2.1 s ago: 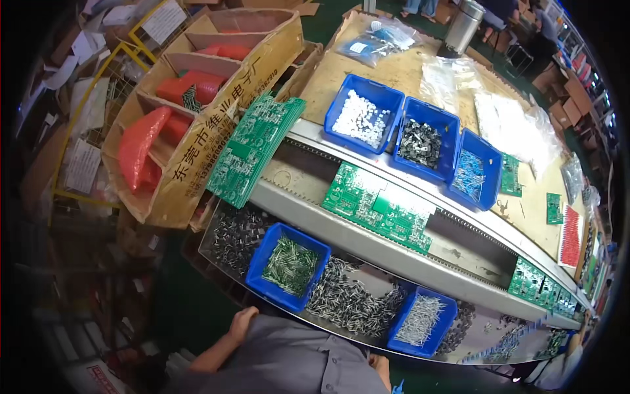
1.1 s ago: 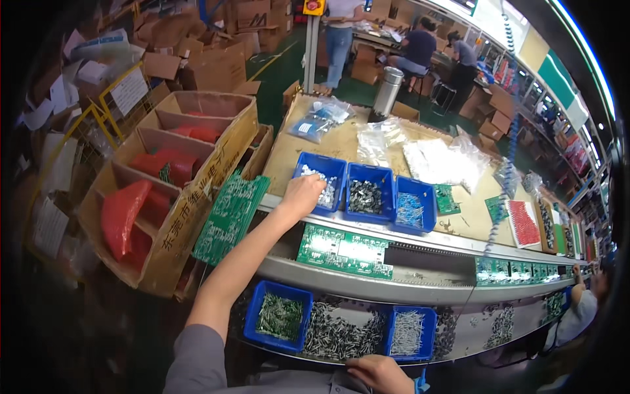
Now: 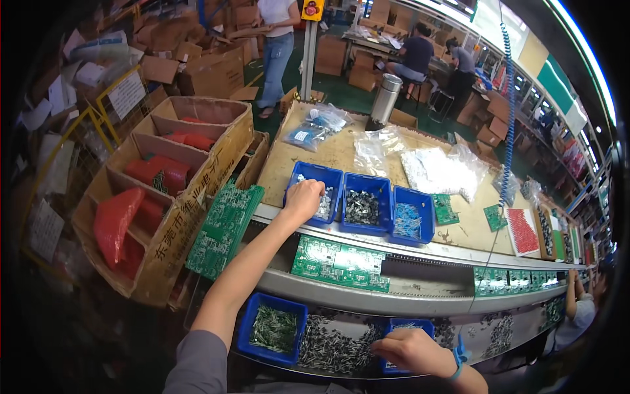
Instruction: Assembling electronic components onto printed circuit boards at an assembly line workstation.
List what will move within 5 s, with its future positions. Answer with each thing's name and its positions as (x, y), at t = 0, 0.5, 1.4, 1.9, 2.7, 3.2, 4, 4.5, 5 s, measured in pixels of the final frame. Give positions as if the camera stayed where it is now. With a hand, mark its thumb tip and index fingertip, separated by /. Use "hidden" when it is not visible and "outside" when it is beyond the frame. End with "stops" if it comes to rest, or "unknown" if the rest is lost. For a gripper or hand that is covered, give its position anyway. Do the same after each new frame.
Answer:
small white plastic connector: hidden (312, 222) (305, 240) (306, 242) (306, 243) stops
small white plastic connector: hidden hidden hidden (326, 206) (357, 256) (352, 256) (351, 254) hidden hidden
left hand: (316, 194)/(318, 194) (308, 224)/(308, 220) (300, 242)/(301, 238) stops
right hand: (378, 355)/(376, 349) (340, 233)/(343, 236) (321, 211)/(319, 209) (329, 211)/(327, 206) (362, 258)/(361, 255) (359, 257)/(355, 255) (356, 255)/(353, 253) (337, 273)/(330, 265) (334, 212)/(329, 197)

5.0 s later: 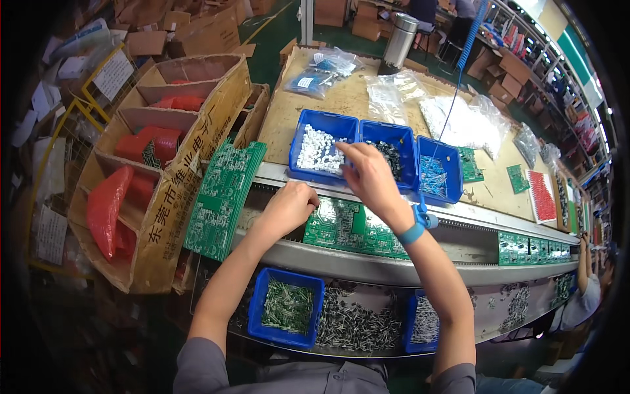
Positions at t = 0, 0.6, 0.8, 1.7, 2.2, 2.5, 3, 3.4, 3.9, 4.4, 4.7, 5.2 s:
small black component: hidden hidden hidden (355, 225) (341, 222) (340, 221) (337, 223) (337, 224) hidden hidden hidden hidden
left hand: (311, 205)/(314, 202) (309, 206)/(311, 201) (312, 201)/(313, 193) (349, 230)/(355, 223) (337, 223)/(338, 216) (332, 223)/(336, 217) (331, 222)/(334, 219) (332, 222)/(334, 220) (330, 219)/(333, 217) (311, 204)/(313, 203) stops
right hand: (348, 167)/(342, 149) (386, 165)/(381, 164) (389, 163)/(386, 160) (379, 231)/(372, 227) (383, 224)/(378, 218) (381, 224)/(378, 219) (376, 218)/(381, 217) (373, 218)/(380, 217) (370, 222)/(373, 216) (386, 237)/(374, 219) stops

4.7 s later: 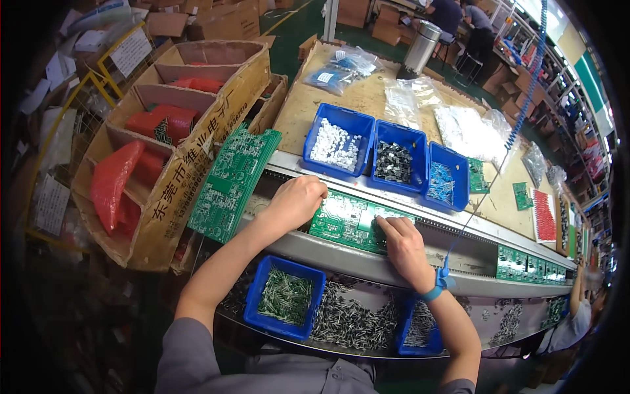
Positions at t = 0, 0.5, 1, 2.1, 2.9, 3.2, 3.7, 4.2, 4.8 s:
left hand: (318, 196)/(319, 196) (319, 195)/(319, 194) (319, 195)/(320, 195) (317, 216)/(318, 203) (323, 226)/(322, 218) (322, 226)/(322, 219) (318, 227)/(320, 220) (314, 225)/(317, 217) (336, 272)/(334, 261)
right hand: (390, 237)/(379, 217) (390, 237)/(380, 217) (390, 237)/(380, 217) (397, 220)/(392, 208) (438, 169)/(436, 164) (440, 167)/(439, 166) (441, 168)/(441, 167) (427, 183)/(424, 181) (337, 275)/(339, 265)

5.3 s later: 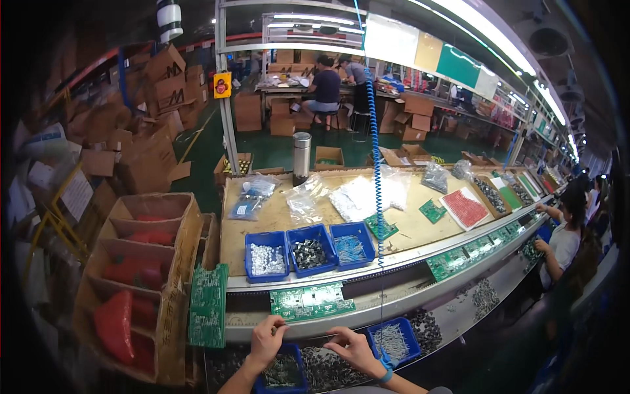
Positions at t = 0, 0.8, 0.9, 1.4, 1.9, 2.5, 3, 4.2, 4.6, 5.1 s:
small blue leaded component: (286, 325) (269, 295) (270, 292) (273, 294) (273, 294) (273, 296) (275, 297) hidden hidden hidden
small blue leaded component: (326, 342) (336, 342) (338, 342) (347, 333) (350, 333) (370, 317) (351, 301) (315, 291) stops
left hand: (285, 327)/(283, 324) (265, 298)/(266, 293) (267, 295)/(268, 291) (271, 295)/(270, 291) (270, 295)/(269, 291) (270, 296)/(270, 294) (273, 296)/(272, 294) (324, 370)/(324, 370) (327, 365)/(328, 363) (327, 364)/(333, 358)
right hand: (326, 343)/(327, 336) (341, 346)/(335, 338) (344, 343)/(338, 338) (352, 336)/(347, 329) (355, 336)/(350, 330) (374, 319)/(371, 313) (353, 302)/(351, 297) (319, 290)/(316, 287) stops

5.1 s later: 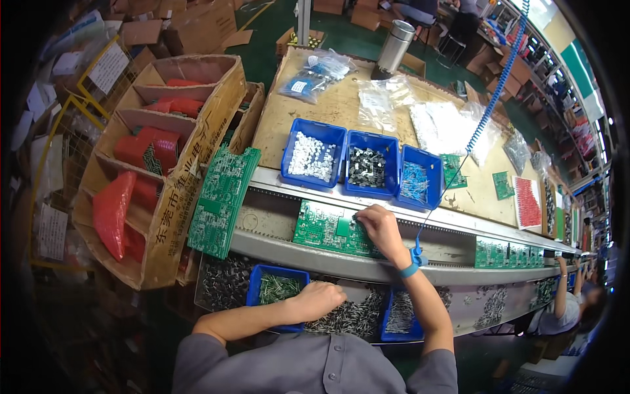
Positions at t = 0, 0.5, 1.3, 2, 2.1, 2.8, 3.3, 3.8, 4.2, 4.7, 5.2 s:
left hand: (331, 302)/(339, 297) (325, 281)/(330, 279) (307, 224)/(314, 213) (307, 222)/(316, 211) (307, 222)/(317, 211) (332, 309)/(341, 303) (336, 308)/(332, 307) (335, 307)/(336, 306) (337, 305)/(338, 303) (326, 302)/(328, 299) (323, 300)/(326, 298)
right hand: (361, 218)/(359, 215) (354, 269)/(350, 256) (352, 315)/(344, 309) (359, 315)/(346, 304) (358, 315)/(346, 304) (377, 249)/(373, 245) (370, 232)/(366, 228) (369, 233)/(368, 229) (369, 255)/(367, 249) (352, 312)/(346, 305) (346, 315)/(343, 309)

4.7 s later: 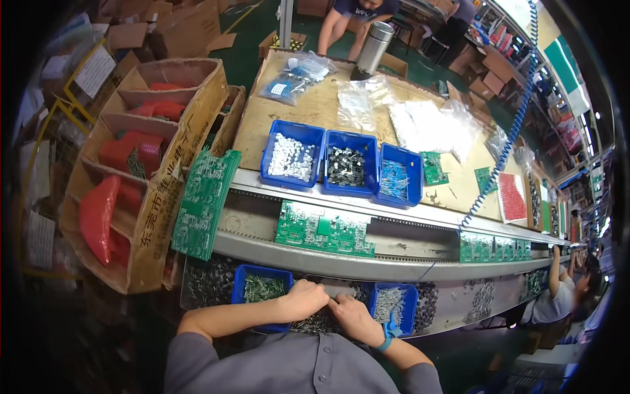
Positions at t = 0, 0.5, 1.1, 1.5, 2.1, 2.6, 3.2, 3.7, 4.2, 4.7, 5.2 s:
handful of small capacitors: hidden hidden hidden hidden hidden hidden (484, 300) (496, 304) (500, 318) hidden hidden
left hand: (312, 302)/(314, 299) (308, 300)/(312, 298) (313, 293)/(313, 290) (311, 296)/(311, 292) (308, 295)/(308, 290) (307, 293)/(307, 289) stops
right hand: (338, 311)/(333, 303) (333, 314)/(330, 308) (323, 314)/(321, 310) (324, 321)/(322, 311) (477, 296)/(482, 292) (481, 299)/(481, 296) (489, 300)/(489, 296) (501, 308)/(502, 300) (504, 324)/(506, 318) (517, 307)/(510, 298) (508, 302)/(507, 296)

